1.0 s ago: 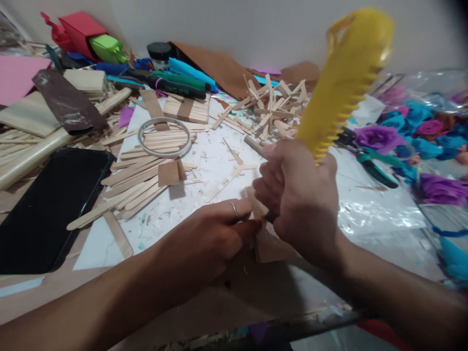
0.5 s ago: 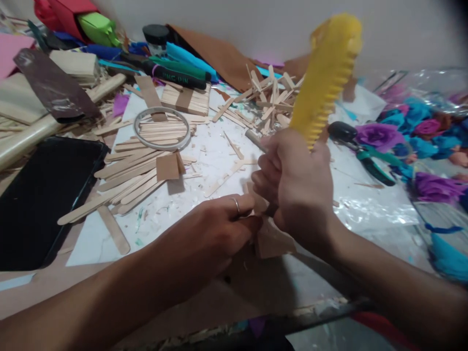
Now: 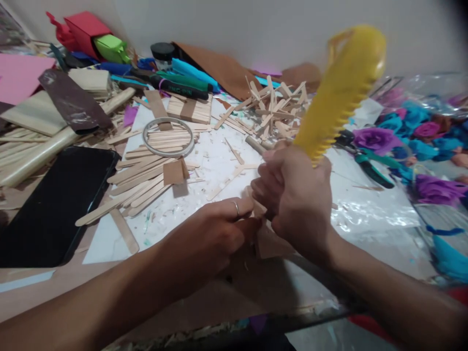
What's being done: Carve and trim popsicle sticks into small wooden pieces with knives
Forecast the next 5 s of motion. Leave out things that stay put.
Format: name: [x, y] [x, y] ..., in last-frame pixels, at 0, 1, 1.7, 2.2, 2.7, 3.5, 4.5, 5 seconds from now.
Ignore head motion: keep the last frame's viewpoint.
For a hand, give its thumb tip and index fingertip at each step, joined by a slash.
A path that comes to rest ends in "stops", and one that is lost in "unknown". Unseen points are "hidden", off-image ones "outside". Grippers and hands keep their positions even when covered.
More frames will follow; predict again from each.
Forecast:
yellow utility knife: [331, 109] [332, 114] [446, 118] [361, 129] [358, 129] [342, 122] [326, 129] [315, 117]
left hand: [257, 232]/[262, 246] [263, 228]/[262, 243] [253, 223]/[265, 222] [256, 226]/[260, 230] [258, 224]/[256, 232] [261, 226]/[266, 239] [258, 223]/[258, 239] [256, 206]/[250, 217]
right hand: [264, 153]/[294, 176] [269, 143]/[289, 164] [356, 123]/[361, 173] [309, 141]/[319, 179] [288, 154]/[308, 184] [258, 158]/[285, 183] [284, 136]/[307, 166] [288, 129]/[297, 142]

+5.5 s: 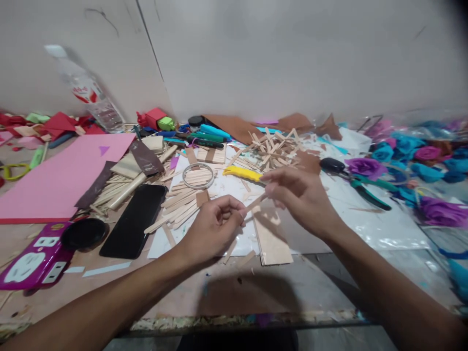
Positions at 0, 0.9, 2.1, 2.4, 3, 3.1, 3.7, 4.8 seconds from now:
short wooden popsicle stick: [253, 204] [245, 211] [247, 199] [247, 197] [238, 192] [235, 191] [233, 192] [239, 197]
left hand: [252, 211]/[246, 217] [252, 214]/[250, 223] [249, 211]/[246, 221] [250, 209]/[248, 221] [244, 202]/[240, 206] [244, 200]/[237, 204] [244, 203]/[233, 200] [248, 211]/[240, 206]
right hand: [264, 187]/[260, 183] [247, 210]/[250, 214] [242, 211]/[250, 211] [244, 210]/[248, 210] [253, 220]/[257, 225] [251, 240]/[258, 240] [252, 218]/[238, 207] [247, 207]/[251, 217]

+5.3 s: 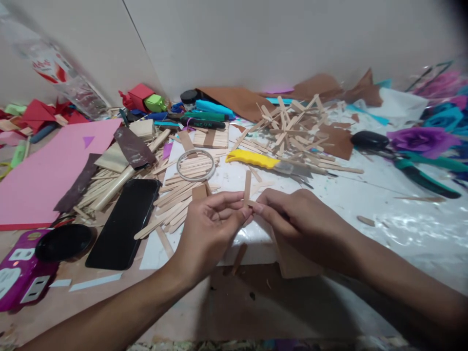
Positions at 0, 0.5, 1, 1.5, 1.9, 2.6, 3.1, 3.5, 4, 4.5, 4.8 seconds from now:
left hand: [255, 209]/[247, 198] [256, 210]/[252, 200] [255, 208]/[247, 199] [257, 211]/[253, 202] [256, 209]/[250, 198] [254, 205]/[247, 200] [255, 212]/[254, 211] stops
right hand: [256, 207]/[265, 220] [259, 216]/[263, 222] [258, 212]/[262, 216] [258, 216]/[259, 219] [254, 209]/[259, 222] [258, 214]/[260, 219] [254, 217]/[260, 220] [254, 214]/[260, 214] [255, 212]/[258, 210] [252, 208]/[258, 216] [251, 213]/[261, 215]

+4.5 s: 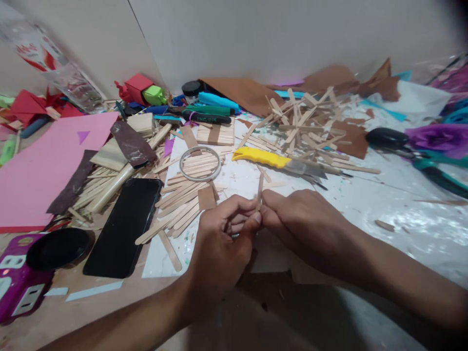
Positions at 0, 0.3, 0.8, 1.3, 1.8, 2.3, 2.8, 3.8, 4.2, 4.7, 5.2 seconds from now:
short wooden popsicle stick: [260, 191] [259, 190] [266, 189] [265, 190] [261, 188] [263, 202] [275, 208] [268, 210] [273, 210] [282, 208] [298, 231]
left hand: [263, 216]/[267, 216] [262, 217]/[267, 219] [271, 213]/[268, 209] [270, 211]/[259, 206] [273, 211]/[259, 211] [280, 205]/[262, 203] [278, 208]/[264, 217] [270, 212]/[264, 218] [272, 212]/[262, 218] [280, 215]/[268, 220] [282, 233]/[288, 235]
right hand: [264, 212]/[270, 219] [263, 216]/[273, 218] [265, 206]/[277, 222] [273, 200]/[279, 217] [264, 207]/[259, 210] [270, 218]/[278, 228] [275, 217]/[270, 225] [280, 214]/[275, 225] [281, 212]/[280, 227] [286, 214]/[290, 230] [300, 164]/[295, 163]

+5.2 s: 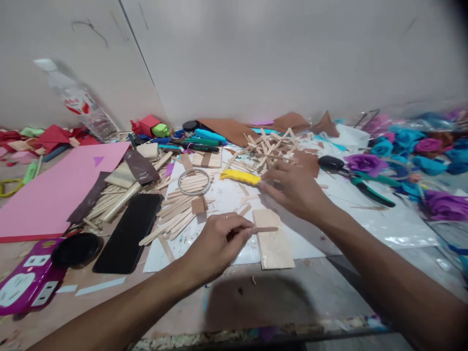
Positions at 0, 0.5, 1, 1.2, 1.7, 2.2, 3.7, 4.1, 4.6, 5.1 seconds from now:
yellow utility knife: [251, 179] [241, 177] [291, 167] [282, 164] [262, 179] [260, 181] [250, 189] [276, 183] [286, 179] [283, 174]
short wooden popsicle stick: [263, 229] [264, 232] [269, 233] [269, 233] [267, 236] [266, 237] hidden [264, 238] stops
left hand: [252, 231]/[257, 234] [252, 235]/[259, 234] [257, 235]/[264, 232] [257, 236]/[264, 236] [256, 238]/[264, 238] [255, 235]/[263, 239] [247, 236]/[255, 246] [253, 236]/[259, 242] [255, 237]/[261, 240] [258, 239]/[262, 245]
right hand: [265, 182]/[263, 182] [247, 178]/[246, 179] [269, 170]/[280, 168] [265, 164]/[266, 171] [249, 163]/[248, 197] [257, 176]/[249, 205] [235, 204]/[240, 213] [270, 185]/[271, 215] [276, 178]/[277, 205] [270, 154]/[275, 188]

